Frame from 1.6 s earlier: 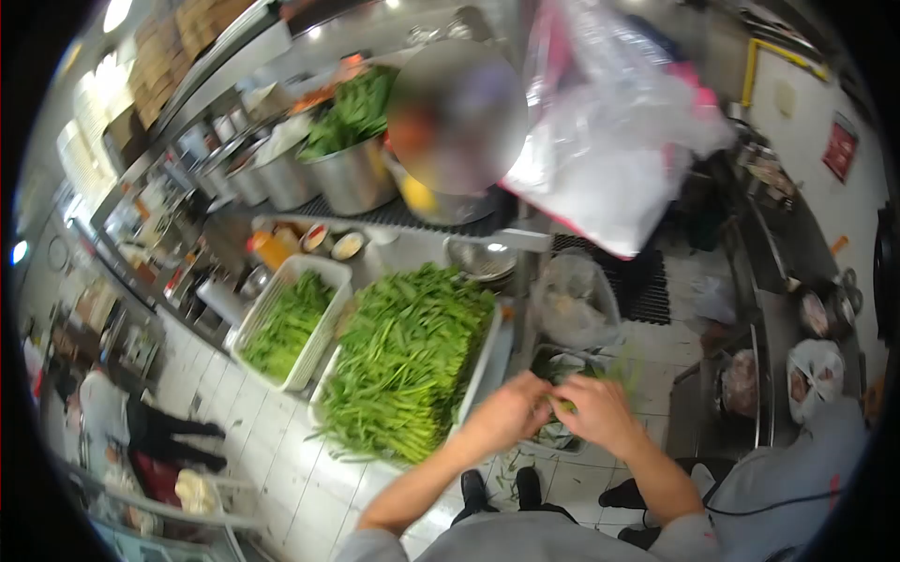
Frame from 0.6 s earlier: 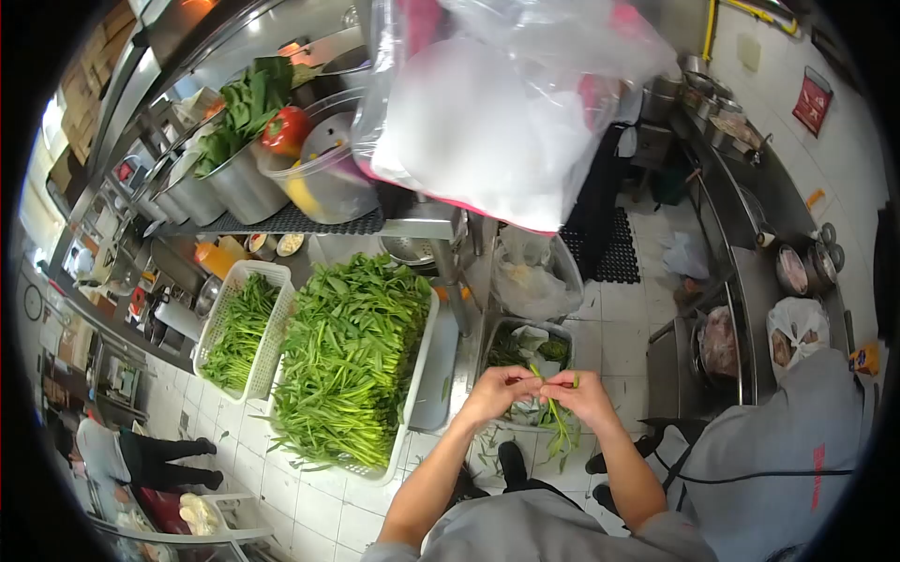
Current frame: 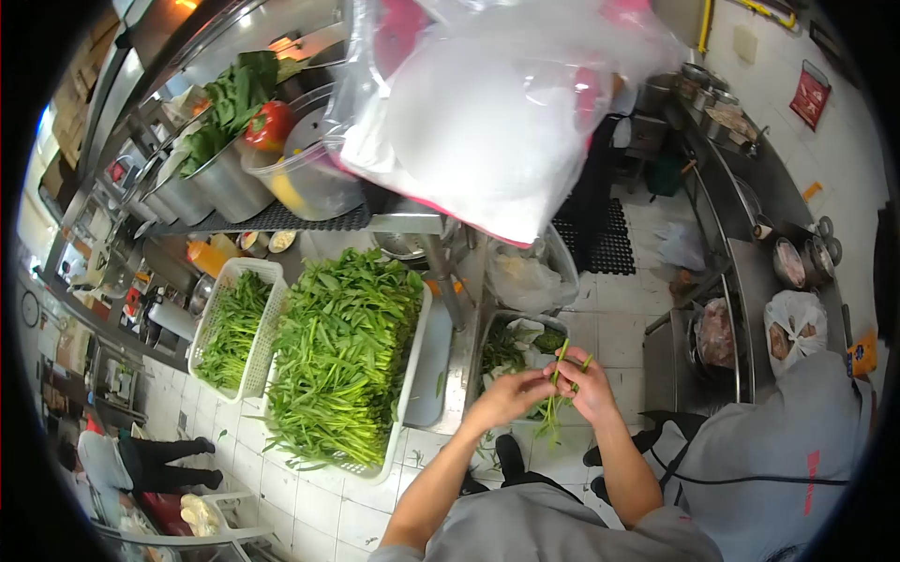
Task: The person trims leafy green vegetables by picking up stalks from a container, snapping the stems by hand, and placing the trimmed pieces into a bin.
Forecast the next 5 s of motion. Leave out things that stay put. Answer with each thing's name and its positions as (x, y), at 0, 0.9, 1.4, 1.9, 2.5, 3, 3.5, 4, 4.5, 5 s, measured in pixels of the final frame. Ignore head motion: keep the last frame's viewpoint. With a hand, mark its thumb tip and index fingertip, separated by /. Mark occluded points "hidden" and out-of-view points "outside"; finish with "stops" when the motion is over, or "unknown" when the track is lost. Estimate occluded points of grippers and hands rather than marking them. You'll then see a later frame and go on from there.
bunch of water spinach stalks: (555, 393) (535, 405) (393, 402) (485, 416) (348, 370) (414, 382) (452, 397) (387, 404) (375, 388) (434, 419)
left hand: (543, 386)/(545, 376) (262, 389)/(259, 375) (334, 371)/(341, 345) (352, 380)/(350, 371) (299, 361)/(306, 342) (347, 418)/(347, 403) (326, 403)/(326, 391) (223, 343)/(215, 313) (316, 356)/(317, 328) (329, 337)/(333, 311)
right hand: (562, 364)/(556, 351) (551, 349)/(540, 347) (359, 387)/(348, 348) (485, 363)/(475, 349) (319, 368)/(315, 326) (436, 313)/(406, 304) (423, 334)/(417, 329) (325, 368)/(327, 356) (321, 339)/(326, 339) (365, 375)/(373, 371)

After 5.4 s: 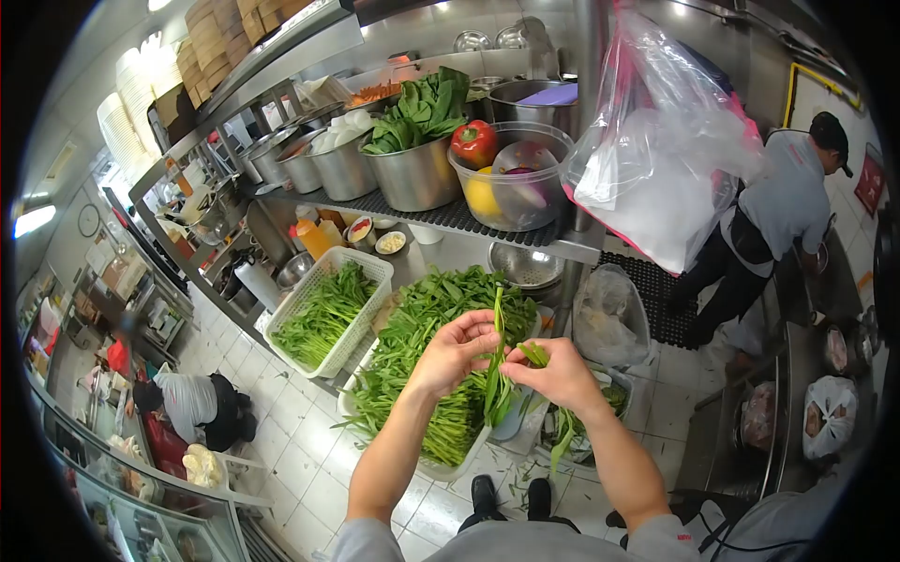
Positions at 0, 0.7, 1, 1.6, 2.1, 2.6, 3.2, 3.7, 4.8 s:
bunch of water spinach stalks: (562, 414) (609, 429) (587, 443) (582, 403) (534, 376) (554, 391) (566, 388) (546, 389) (549, 394)
left hand: (494, 335)/(495, 317) (536, 416)/(536, 395) (564, 428)/(565, 410) (385, 347)/(383, 338) (464, 369)/(467, 355) (409, 333)/(412, 322) (460, 399)/(464, 388) (406, 327)/(410, 316) (408, 348)/(410, 343)
right hand: (508, 366)/(514, 365) (596, 417)/(600, 411) (587, 412)/(584, 405) (603, 364)/(591, 363) (543, 335)/(535, 334) (545, 345)/(540, 335) (568, 328)/(560, 324) (527, 349)/(528, 344) (533, 345)/(530, 340)

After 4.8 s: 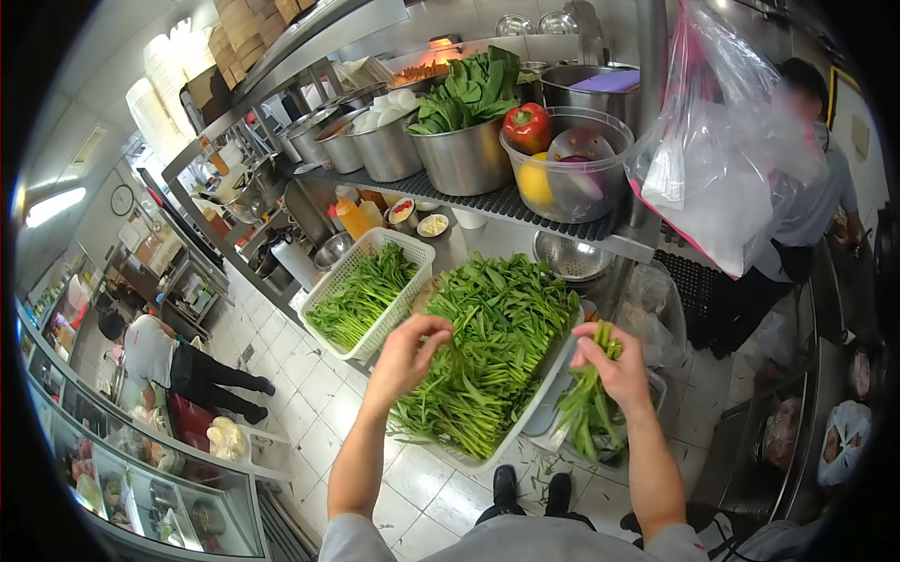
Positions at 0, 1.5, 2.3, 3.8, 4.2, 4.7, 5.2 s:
bunch of water spinach stalks: (589, 396) (595, 370) (604, 383) (538, 340) (543, 337) (621, 375) (603, 452)
left hand: (448, 338)/(450, 333) (448, 355)/(446, 350) (503, 387)/(496, 379) (462, 360)/(462, 337) (495, 323)/(497, 305) (527, 362)/(529, 356) (594, 432)/(599, 421)
right hand: (578, 343)/(574, 338) (605, 312)/(600, 308) (622, 334)/(617, 340) (507, 282)/(506, 282) (528, 278)/(527, 274) (573, 353)/(586, 344) (614, 397)/(610, 397)

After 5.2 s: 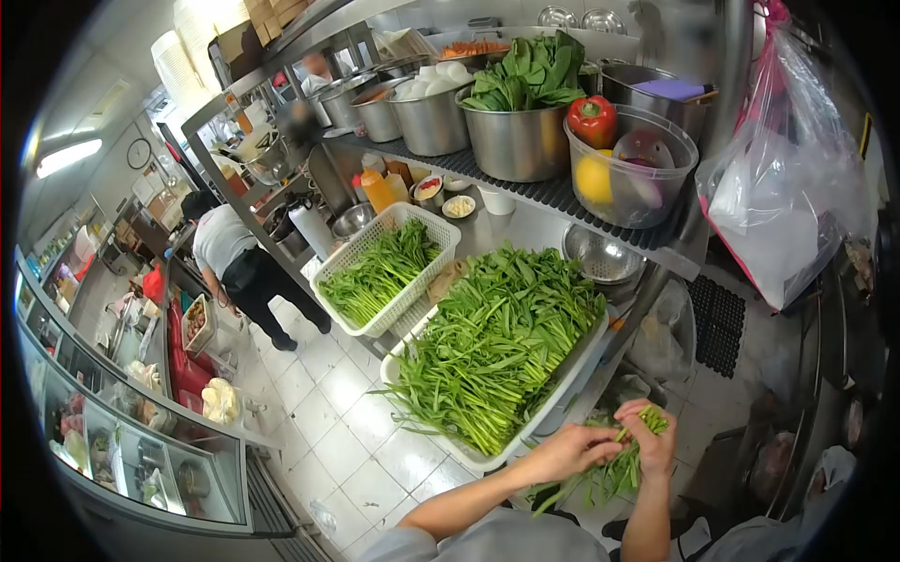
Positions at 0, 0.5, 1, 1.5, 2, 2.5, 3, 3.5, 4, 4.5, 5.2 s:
bunch of water spinach stalks: (616, 464) (635, 432) (575, 419) (559, 409) (555, 409) (572, 405) (686, 432) (677, 462) (661, 436) (589, 391) (617, 400)
left hand: (610, 442)/(615, 432) (463, 375)/(468, 362) (500, 343)/(500, 334) (505, 358)/(498, 349) (518, 371)/(511, 346) (554, 385)/(545, 353) (615, 387)/(616, 375) (508, 403)/(515, 391) (485, 354)/(487, 344) (549, 343)/(555, 323) (476, 325)/(480, 318)
right hand: (635, 410)/(630, 409) (668, 390)/(665, 379) (532, 383)/(541, 368) (536, 361)/(538, 358) (532, 359)/(532, 354) (563, 355)/(558, 350) (720, 401)/(719, 395) (722, 433)/(715, 434) (691, 398)/(688, 396) (562, 357)/(571, 342) (616, 355)/(612, 347)

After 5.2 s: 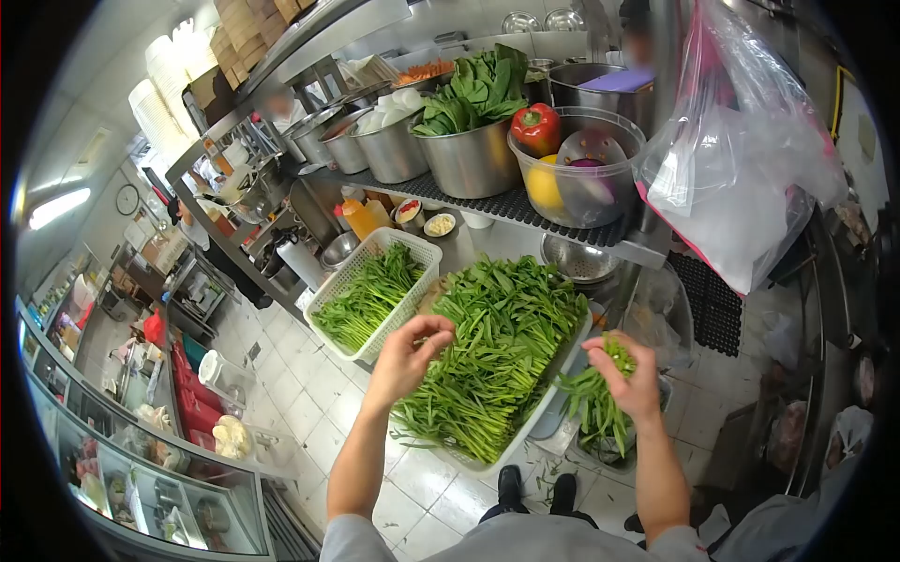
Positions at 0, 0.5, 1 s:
bunch of water spinach stalks: (598, 396) (547, 376) (614, 401)
left hand: (452, 339)/(456, 331) (495, 291)/(501, 274) (563, 303)/(578, 299)
right hand: (591, 353)/(587, 345) (525, 327)/(522, 317) (583, 357)/(581, 348)

